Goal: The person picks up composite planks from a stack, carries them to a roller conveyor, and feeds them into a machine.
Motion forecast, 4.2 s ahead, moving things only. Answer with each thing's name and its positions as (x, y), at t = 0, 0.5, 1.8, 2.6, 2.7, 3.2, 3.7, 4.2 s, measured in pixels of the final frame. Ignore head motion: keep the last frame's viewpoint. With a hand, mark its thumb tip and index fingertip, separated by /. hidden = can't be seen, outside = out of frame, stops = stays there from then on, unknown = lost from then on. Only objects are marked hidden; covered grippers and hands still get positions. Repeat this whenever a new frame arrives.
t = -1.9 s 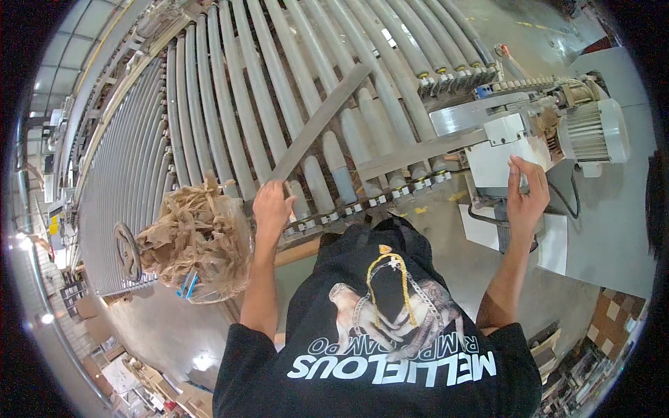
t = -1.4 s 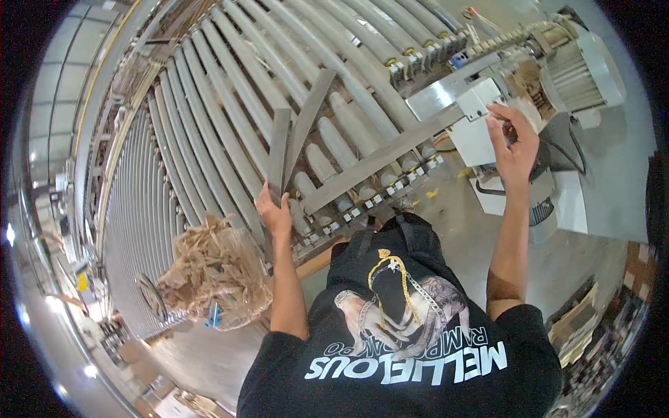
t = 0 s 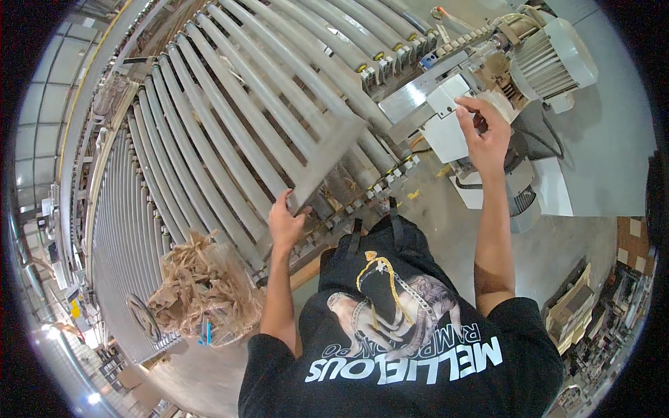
bundle of grey composite planks: (324, 162) (281, 177) (254, 184) (254, 206) (254, 206) (254, 206) (254, 203) (258, 199)
grey composite plank: (329, 165) (273, 187) hidden hidden hidden hidden hidden hidden
grey composite plank: (410, 123) (410, 123) (410, 123) (415, 114) (398, 128) (313, 187) (267, 197) hidden
left hand: (307, 209)/(291, 192) (284, 203)/(263, 202) (274, 217)/(253, 215) (393, 159)/(378, 138) (376, 172)/(360, 154) (306, 254)/(297, 260) (282, 256)/(277, 265) (283, 255)/(257, 258)

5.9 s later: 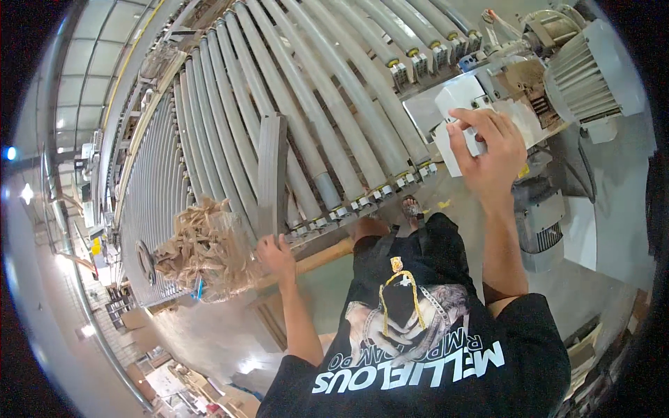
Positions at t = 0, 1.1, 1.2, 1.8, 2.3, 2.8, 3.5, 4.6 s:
bundle of grey composite planks: (272, 178) (281, 175) (282, 175) (281, 170) (280, 192) (280, 192) (272, 196) (271, 210)
grey composite plank: hidden hidden hidden hidden (400, 149) (403, 141) (298, 186) hidden
left hand: (282, 235)/(275, 236) (290, 224)/(262, 220) (292, 224)/(264, 220) (296, 205)/(264, 199) (364, 176)/(344, 156) (372, 182)/(360, 158) (301, 242)/(293, 244) (288, 268)/(280, 265)
right hand: (449, 125)/(451, 115) (447, 127)/(447, 119) (450, 125)/(450, 118) (404, 219)/(402, 186) (333, 376)/(340, 394) (381, 252)/(383, 247) (327, 130)/(341, 95) (307, 88)/(310, 100)

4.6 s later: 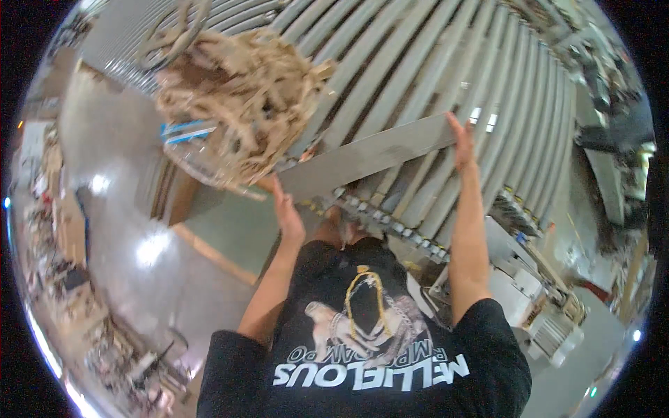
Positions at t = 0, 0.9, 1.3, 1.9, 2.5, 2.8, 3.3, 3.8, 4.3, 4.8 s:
bundle of grey composite planks: (366, 157) (356, 191) (234, 277) (156, 257) (165, 201) (168, 195) (162, 196) (169, 199) (178, 197) (181, 196)
left hand: (286, 192)/(273, 175) (274, 266)/(263, 254) (256, 292)/(242, 265) (176, 251)/(184, 243) (172, 209)/(178, 207) (172, 201)/(181, 202) (162, 225)/(165, 232) (172, 231)/(175, 235) (178, 226)/(177, 229) (177, 225)/(184, 224)
right hand: (469, 120)/(447, 113) (411, 198)/(390, 157) (280, 281)/(255, 231) (169, 256)/(176, 225) (182, 174)/(196, 165) (182, 160)/(192, 156) (182, 158)/(193, 148) (184, 163)/(192, 158) (195, 163)/(203, 156) (197, 156)/(205, 160)

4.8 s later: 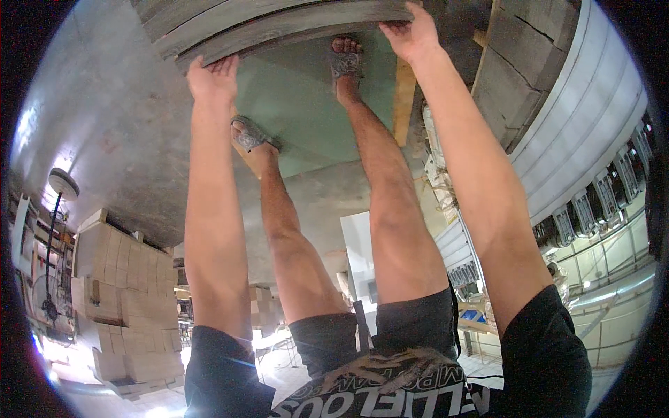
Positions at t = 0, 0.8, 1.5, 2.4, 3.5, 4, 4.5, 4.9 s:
bundle of grey composite planks: (298, 23) (291, 17) (292, 10) (292, 10) (292, 10) hidden hidden hidden
grey composite plank: hidden hidden hidden hidden hidden (468, 294) (490, 279) (476, 293)
left hand: (203, 56)/(215, 55) (150, 46)/(167, 42) (143, 63)/(163, 52) (244, 71)/(256, 74) (261, 244)/(254, 237) (448, 263)/(466, 258) (494, 249)/(508, 241) (474, 266)/(485, 260)
right hand: (412, 4)/(399, 11) outside outside (414, 41)/(407, 41) (376, 221)/(377, 217) (437, 303)/(441, 299) (452, 308)/(454, 309) (450, 307)/(453, 308)

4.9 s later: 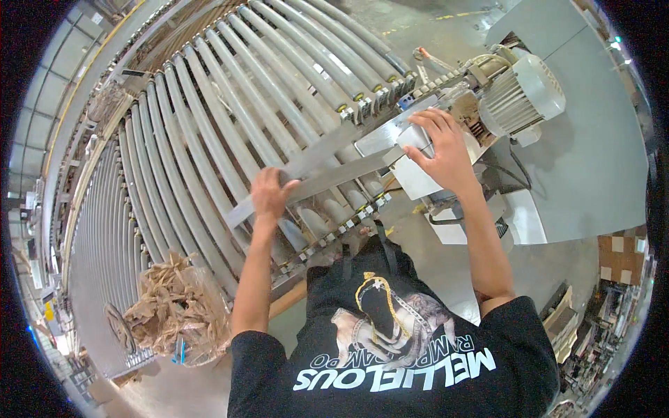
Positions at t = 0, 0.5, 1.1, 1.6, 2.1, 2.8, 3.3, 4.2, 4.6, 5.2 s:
grey composite plank: (296, 169) (290, 209) (266, 191) (261, 203) (255, 217) (236, 227) (229, 219) (230, 236) (230, 236) (230, 217)
grey composite plank: (343, 173) (327, 200) (273, 193) (262, 208) (250, 221) hidden hidden hidden hidden hidden
grey composite plank: hidden hidden (375, 177) (375, 177) (375, 177) (375, 177) (375, 177) (320, 217) (272, 214) (227, 217)
left hand: (297, 183)/(276, 172) (319, 212)/(309, 188) (283, 202)/(264, 194) (284, 209)/(263, 197) (266, 223)/(253, 219) (247, 245)/(232, 243) (261, 222)/(240, 213) (323, 242)/(314, 222) (286, 262)/(275, 251) (250, 261)/(241, 261)
right hand: (410, 147)/(415, 120) (414, 145)/(416, 121) (423, 143)/(421, 117) (427, 139)/(425, 114) (427, 137)/(427, 113) (420, 148)/(423, 114) (416, 147)/(419, 118) (417, 149)/(416, 120) (424, 144)/(423, 116) (428, 141)/(428, 113)

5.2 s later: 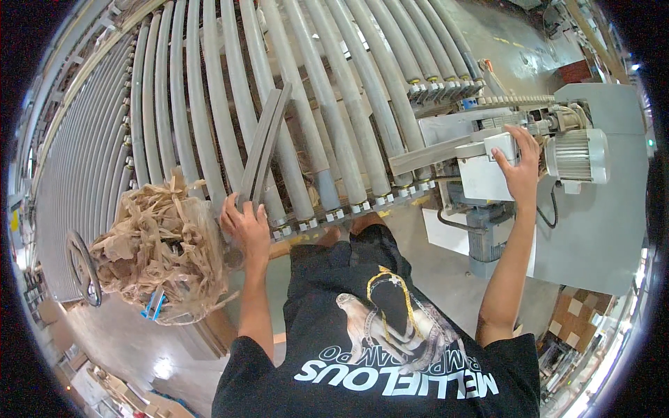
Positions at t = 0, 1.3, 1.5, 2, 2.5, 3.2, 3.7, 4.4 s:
grey composite plank: (257, 148) (254, 170) (254, 170) (254, 170) (257, 164) (262, 165) (263, 160) (262, 151)
grey composite plank: (431, 156) (434, 158) (410, 159) (302, 147) (270, 170) hidden hidden hidden
left hand: (261, 207)/(250, 204) (407, 182)/(408, 153) (360, 197)/(355, 178) (285, 231)/(275, 223) (263, 239)/(255, 235) (259, 233)/(233, 219) (262, 220)/(234, 211) (270, 201)/(235, 191)

